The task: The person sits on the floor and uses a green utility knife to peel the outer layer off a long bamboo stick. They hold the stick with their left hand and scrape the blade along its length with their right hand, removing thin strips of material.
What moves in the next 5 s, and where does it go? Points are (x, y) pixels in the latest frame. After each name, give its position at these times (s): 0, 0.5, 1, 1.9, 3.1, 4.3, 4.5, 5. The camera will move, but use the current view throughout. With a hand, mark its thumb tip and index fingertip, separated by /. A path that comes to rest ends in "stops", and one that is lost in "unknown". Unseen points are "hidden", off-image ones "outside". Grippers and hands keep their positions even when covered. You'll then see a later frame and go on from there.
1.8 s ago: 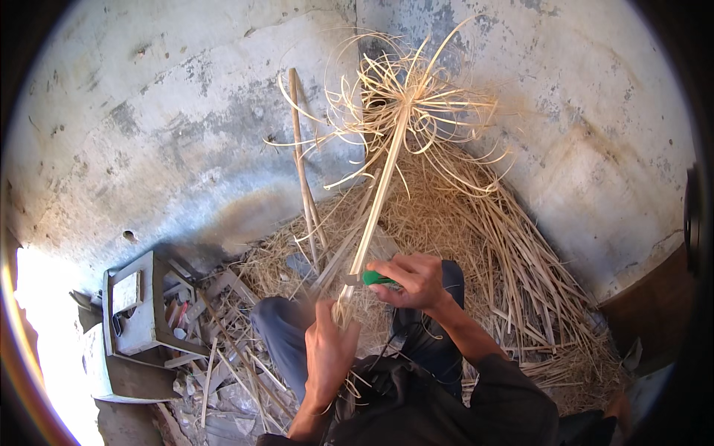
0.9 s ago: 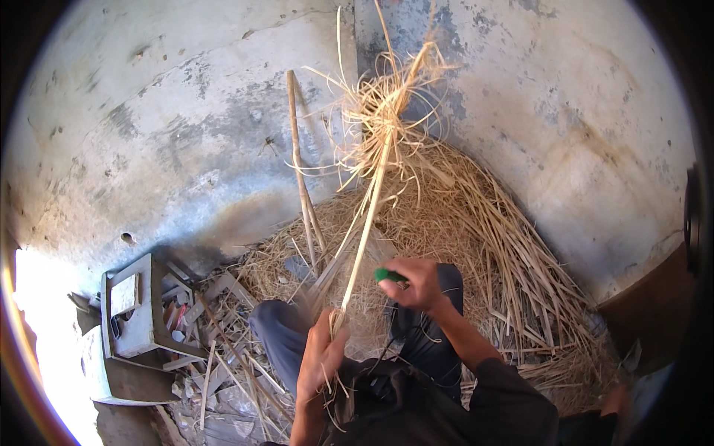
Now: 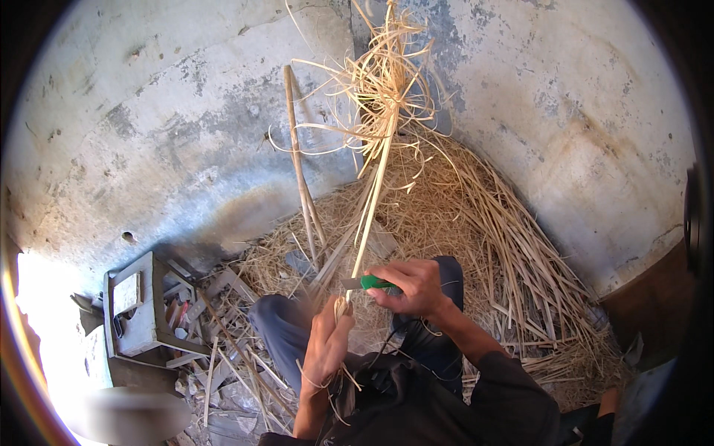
green utility knife: (371, 283) (370, 284) (436, 201) (374, 283) (437, 196) (387, 294) (419, 250) (535, 224)
bamboo stick with curled shavings: (375, 195) (372, 199) (383, 244) (381, 206) (395, 242) (359, 221) (371, 233) (459, 202)
left hand: (352, 332)/(350, 313) (347, 334)/(346, 314) (351, 352)/(346, 349) (350, 326)/(340, 315) (352, 358)/(345, 345) (337, 294)/(319, 288) (351, 289)/(334, 273) (398, 263)/(390, 220)
right hand: (368, 289)/(372, 272) (367, 291)/(371, 273) (427, 205)/(429, 197) (370, 290)/(373, 273) (425, 196)/(428, 190) (372, 301)/(362, 289) (409, 261)/(402, 237) (532, 203)/(525, 207)

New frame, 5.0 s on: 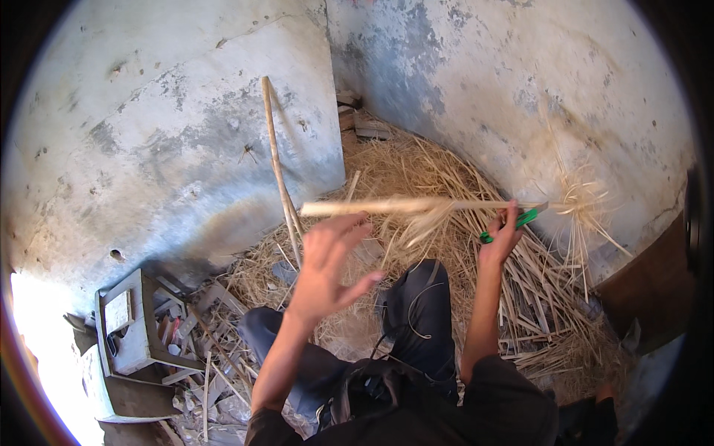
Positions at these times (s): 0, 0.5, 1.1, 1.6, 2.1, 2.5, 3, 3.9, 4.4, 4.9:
green utility knife: (519, 222) (485, 272) (374, 200) (295, 171) (282, 176) (291, 172) (409, 144) (370, 260) (354, 277) (357, 270)
long split bamboo stick: (279, 176) (279, 176) (279, 176) (279, 176) (275, 170) (267, 165) (336, 162) (343, 225) (334, 229) (328, 230)
left hand: (380, 270)/(369, 228) (317, 296)/(308, 283) (322, 273)/(312, 266) (324, 280)/(311, 276) (325, 281)/(314, 274) (302, 266)/(276, 250) (301, 248)/(272, 224) (332, 297)/(320, 286) (332, 301)/(320, 291) (329, 305)/(316, 297)
right hand: (514, 202)/(508, 206) (472, 269)/(470, 269) (368, 208)/(370, 210) (286, 172)/(287, 179) (275, 181)/(280, 186) (281, 179)/(277, 179) (393, 145)/(397, 151) (367, 269)/(363, 257) (350, 285)/(348, 266) (355, 277)/(351, 258)

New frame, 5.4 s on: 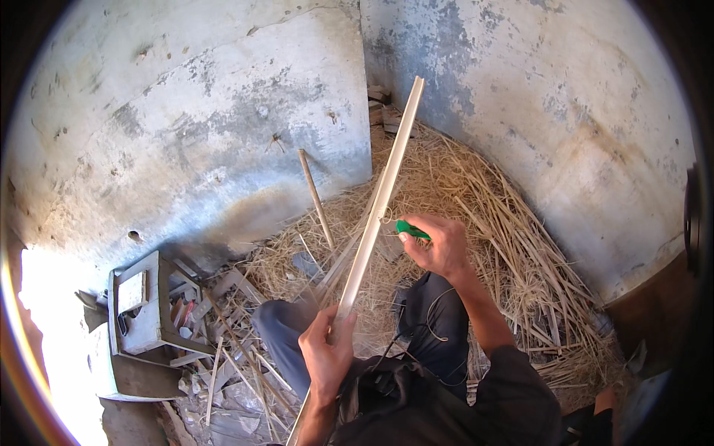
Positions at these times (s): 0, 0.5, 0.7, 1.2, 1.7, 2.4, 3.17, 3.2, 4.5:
green utility knife: (407, 229) (432, 183) (451, 159) (403, 223) (410, 219) (371, 287) (363, 287) (363, 287) (372, 288)
long split bamboo stick: (364, 254) (359, 289) (351, 286) (351, 272) (366, 263) (349, 247) (348, 240) (348, 240) (360, 258)
left hand: (351, 316)/(341, 309) (342, 356)/(337, 352) (333, 359)/(328, 356) (326, 332)/(346, 339) (344, 340)/(349, 351) (347, 305)/(343, 312) (353, 307)/(343, 307) (353, 307)/(343, 307) (350, 327)/(347, 327)
right hand: (402, 233)/(404, 219) (424, 183)/(425, 180) (449, 161)/(442, 163) (383, 226)/(373, 221) (386, 230)/(374, 222) (368, 294)/(366, 276) (366, 295)/(358, 273) (366, 295)/(358, 273) (373, 297)/(372, 281)

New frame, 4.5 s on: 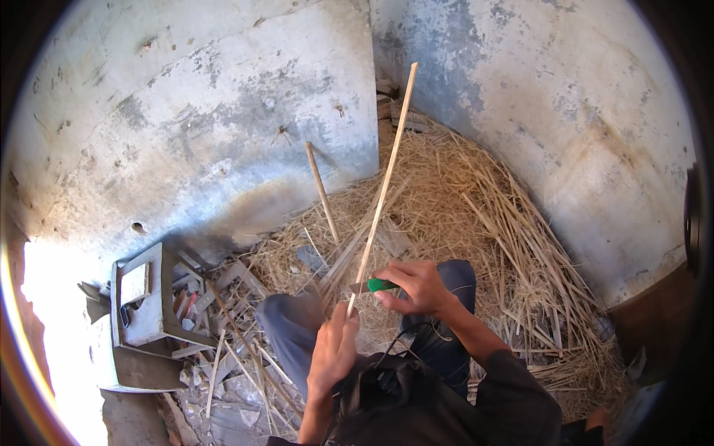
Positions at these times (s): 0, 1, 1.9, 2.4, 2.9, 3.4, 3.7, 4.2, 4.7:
green utility knife: (378, 285) (409, 236) (431, 121) (405, 189) (415, 208) (406, 230) (391, 265) (384, 273) (381, 272)
long split bamboo stick: (366, 254) (374, 264) (321, 283) (342, 255) (372, 247) (368, 244) (377, 246) (371, 240) (367, 241)
left hand: (354, 324)/(351, 324) (352, 332)/(347, 338) (312, 336)/(308, 348) (319, 315)/(339, 332) (343, 308)/(351, 303) (345, 292)/(360, 292) (356, 294)/(360, 285) (355, 296)/(354, 292) (353, 298)/(358, 302)
right hand: (379, 295)/(378, 278) (403, 242)/(409, 227) (422, 122)/(428, 124) (387, 194)/(375, 192) (384, 215)/(381, 218) (404, 239)/(392, 237) (384, 275)/(385, 256) (378, 284)/(379, 263) (377, 280)/(379, 259)

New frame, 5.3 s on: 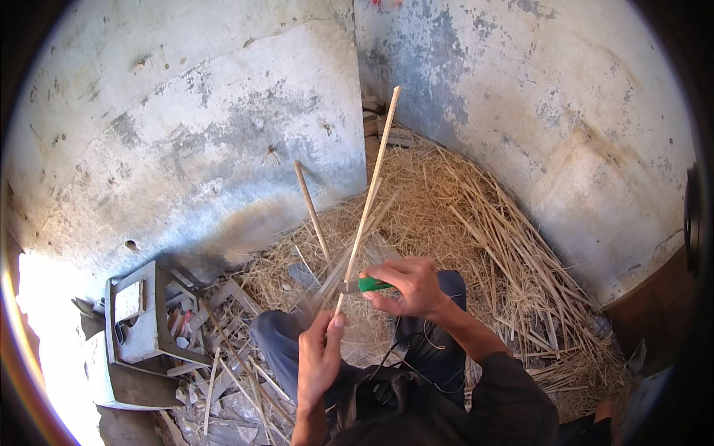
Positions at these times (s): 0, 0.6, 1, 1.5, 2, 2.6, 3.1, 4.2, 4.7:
green utility knife: (369, 285) (416, 224) (415, 242) (410, 245) (382, 282) (382, 283) (387, 273) (450, 174) (406, 231)
long split bamboo stick: (350, 268) (362, 291) (368, 282) (369, 281) (362, 280) (363, 282) (361, 287) (362, 318) (363, 297)
left hand: (339, 317)/(344, 322) (343, 341)/(351, 345) (342, 336)/(359, 345) (355, 301)/(375, 317) (357, 302)/(356, 316) (352, 310)/(361, 324) (349, 312)/(356, 328) (340, 356)/(345, 369) (364, 316)/(353, 313)
right hand: (366, 293)/(367, 275) (406, 228)/(406, 219) (389, 249)/(384, 246) (383, 255)/(379, 249) (375, 290)/(377, 270) (376, 290)/(381, 268) (380, 281)/(383, 260) (439, 175)/(440, 176) (390, 230)/(383, 232)

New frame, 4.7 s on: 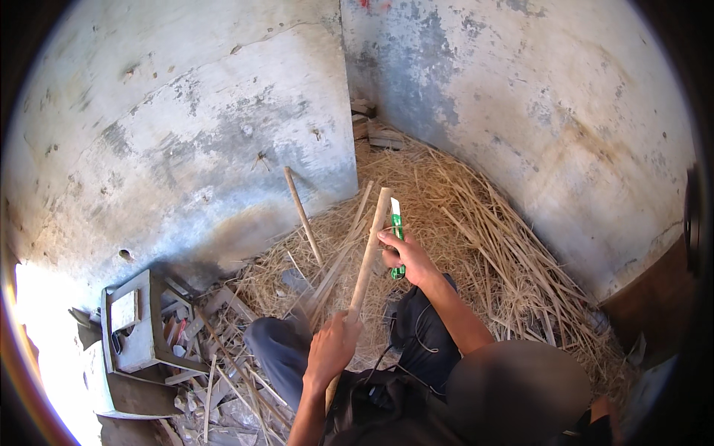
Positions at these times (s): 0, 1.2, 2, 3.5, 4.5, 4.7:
green utility knife: (397, 235) (402, 238) (401, 236) (403, 236) (415, 227) (412, 226)
long split bamboo stick: (356, 303) (358, 319) (359, 316) (359, 311) (330, 305) (341, 298)
left hand: (357, 322)/(346, 319) outside/(569, 425) (548, 445)/(565, 417) (461, 318)/(442, 290) (331, 322)/(323, 322) (341, 324)/(338, 325)
right hand: (381, 235)/(374, 237) (387, 236)/(391, 243) (389, 236)/(391, 241) (386, 237)/(385, 240) (406, 242)/(412, 224) (399, 232)/(387, 225)

